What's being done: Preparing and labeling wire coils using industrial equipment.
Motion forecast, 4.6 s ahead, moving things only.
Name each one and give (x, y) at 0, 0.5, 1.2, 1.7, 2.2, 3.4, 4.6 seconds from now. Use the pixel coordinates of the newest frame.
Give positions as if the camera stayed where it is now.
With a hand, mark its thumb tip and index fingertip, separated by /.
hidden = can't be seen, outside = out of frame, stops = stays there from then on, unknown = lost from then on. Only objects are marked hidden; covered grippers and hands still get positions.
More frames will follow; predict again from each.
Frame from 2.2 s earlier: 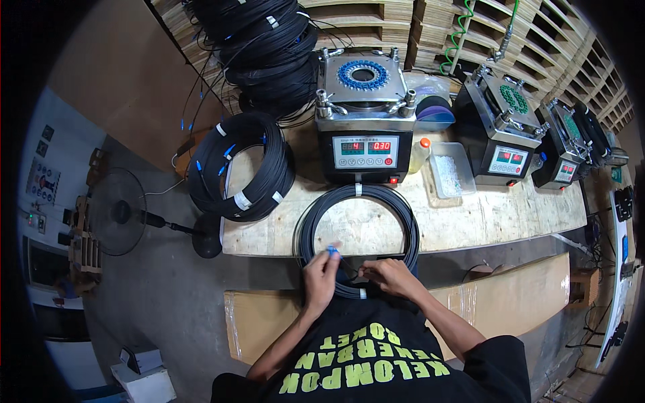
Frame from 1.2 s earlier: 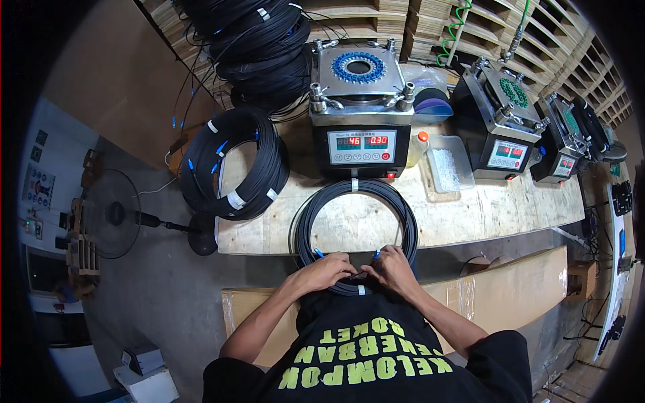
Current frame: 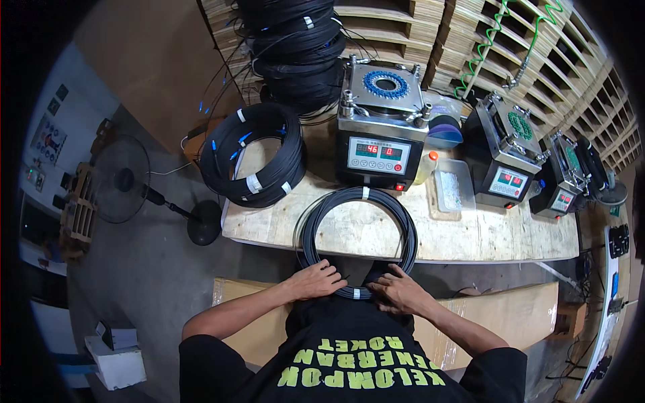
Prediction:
black cable coil with blue connectors: (358, 243) (341, 223) (239, 141) (257, 157) (262, 155) (257, 149) (254, 145)
left hand: (327, 290)/(342, 278) (314, 224)/(312, 194) (214, 109)/(211, 108) (228, 128)/(226, 123) (233, 129)/(231, 118) (218, 149)/(208, 135) (216, 146)/(209, 131)
right hand: (379, 303)/(372, 286) (377, 222)/(367, 191) (244, 90)/(225, 78) (256, 116)/(248, 104) (261, 115)/(253, 103) (284, 121)/(281, 96) (284, 118)/(282, 95)

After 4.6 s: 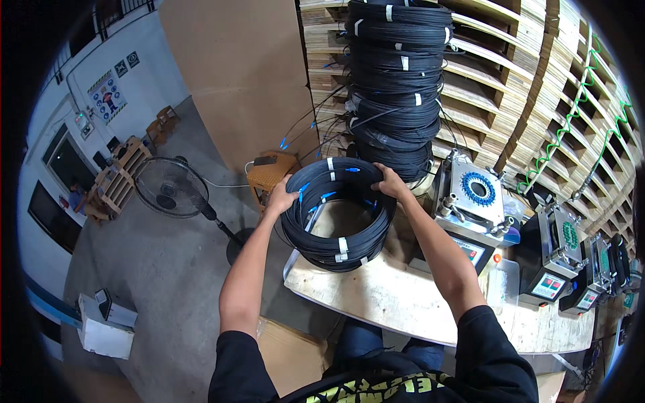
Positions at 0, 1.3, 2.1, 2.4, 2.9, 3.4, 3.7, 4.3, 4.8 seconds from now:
black cable coil with blue connectors: (337, 205) (350, 221) stops
black cable coil with blue connectors: hidden (624, 259) (624, 259) (624, 259) (620, 262) (621, 261) (624, 270) (626, 279) (604, 309)
left hand: (298, 193)/(293, 175) (536, 230)/(540, 226) (622, 227)/(622, 227) (628, 263)/(627, 263) (621, 282)/(620, 281) (627, 280)/(624, 279) (629, 268)/(623, 272) (625, 280)/(623, 278) (611, 315)/(614, 305)
right hand: (372, 187)/(373, 163) (561, 288)/(563, 270) (608, 305)/(607, 297) (619, 285)/(622, 276) (612, 285)/(615, 274) (616, 275)/(619, 266) (620, 286)/(622, 278) unknown

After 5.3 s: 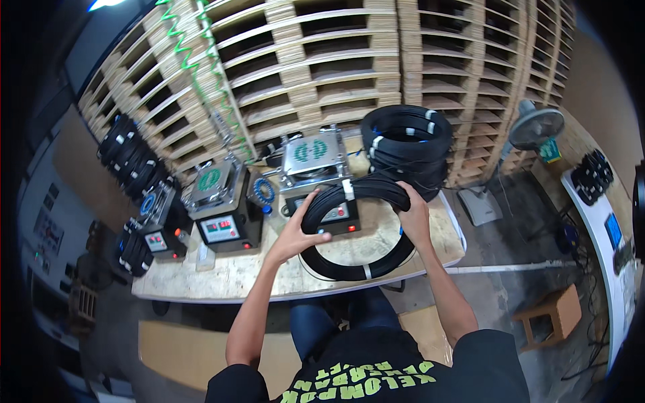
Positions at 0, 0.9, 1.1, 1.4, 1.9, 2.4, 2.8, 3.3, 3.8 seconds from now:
black cable coil with blue connectors: (356, 229) (334, 239) (334, 236) (334, 239) (337, 239) (339, 239) (336, 235) (313, 193) (315, 188)
left hand: (329, 241)/(315, 192) (269, 225)/(290, 214) (297, 235)/(294, 222) (304, 245)/(286, 232) (302, 248)/(285, 239) (309, 253)/(295, 231) (303, 247)/(291, 233) (274, 181)/(266, 174) (273, 169)/(271, 167)
right hand: (394, 203)/(399, 184) (357, 226)/(353, 193) (356, 221)/(356, 189) (365, 226)/(361, 197) (371, 232)/(367, 204) (384, 235)/(382, 204) (376, 221)/(377, 198) (348, 169)/(355, 158) (344, 157)/(350, 156)

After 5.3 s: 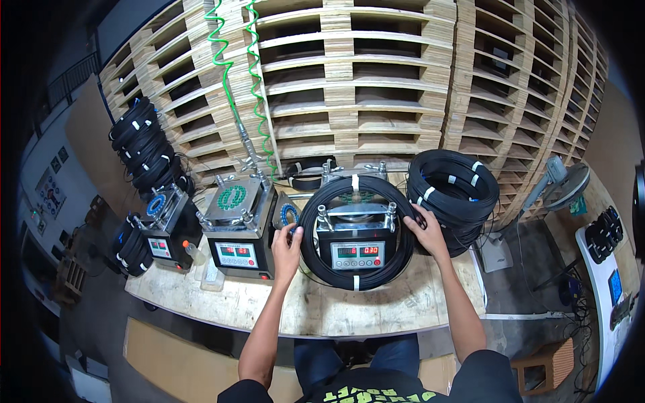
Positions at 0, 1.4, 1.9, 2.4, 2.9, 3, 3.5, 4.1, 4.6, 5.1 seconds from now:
left hand: (302, 230)/(296, 224) (351, 255)/(350, 250) (367, 255)/(358, 231) (367, 251)/(368, 240) (367, 253)/(370, 244) (368, 254)/(371, 245) (368, 253)/(370, 243) (371, 250)/(372, 243) (369, 243)/(369, 240) (374, 244)/(374, 238)
right hand: (408, 218)/(413, 205) (377, 250)/(366, 237) (368, 251)/(360, 243) (368, 256)/(364, 256) (368, 257)/(364, 252) (370, 258)/(365, 254) (373, 255)/(364, 251) (376, 256)/(368, 257) stops

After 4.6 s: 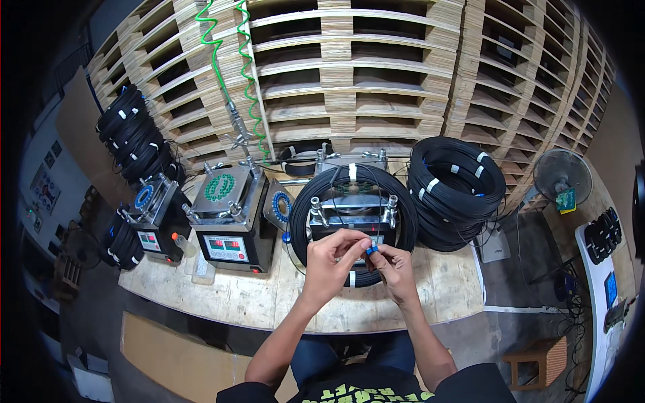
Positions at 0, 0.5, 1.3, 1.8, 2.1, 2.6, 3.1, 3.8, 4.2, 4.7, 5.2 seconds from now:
left hand: (364, 243)/(364, 239) (370, 245)/(371, 237) (199, 234)/(203, 233) (188, 258)/(185, 258) (218, 245)/(216, 237) (380, 270)/(380, 243) (361, 254)/(362, 243) (362, 234)/(360, 224) (327, 195)/(336, 200) (312, 121)/(321, 120) (339, 155)/(336, 155)
right hand: (371, 253)/(363, 256) (371, 254)/(363, 257) (388, 246)/(381, 248) (383, 244)/(376, 246) (386, 241)/(378, 239) (384, 248)/(377, 246) (376, 238)/(367, 231) (369, 227)/(364, 215) (382, 205)/(374, 196) (384, 130)/(377, 124) (365, 159)/(364, 159)

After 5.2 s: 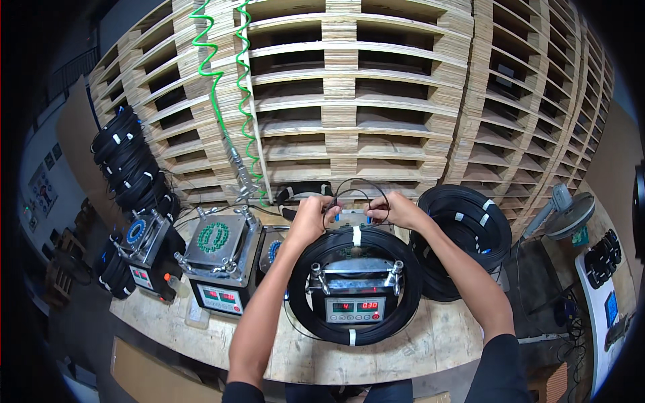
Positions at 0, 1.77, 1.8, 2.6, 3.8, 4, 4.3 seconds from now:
left hand: (340, 210)/(336, 209) (342, 215)/(340, 213) (342, 215)/(340, 214) (346, 223)/(350, 216) (344, 230)/(343, 224) (340, 228)/(344, 223) (332, 214)/(351, 211)
right hand: (368, 214)/(366, 212) (362, 226)/(368, 222) (362, 226)/(368, 222) (366, 227)/(368, 223) (360, 227)/(368, 224) (363, 228)/(366, 223) (375, 206)/(376, 200)

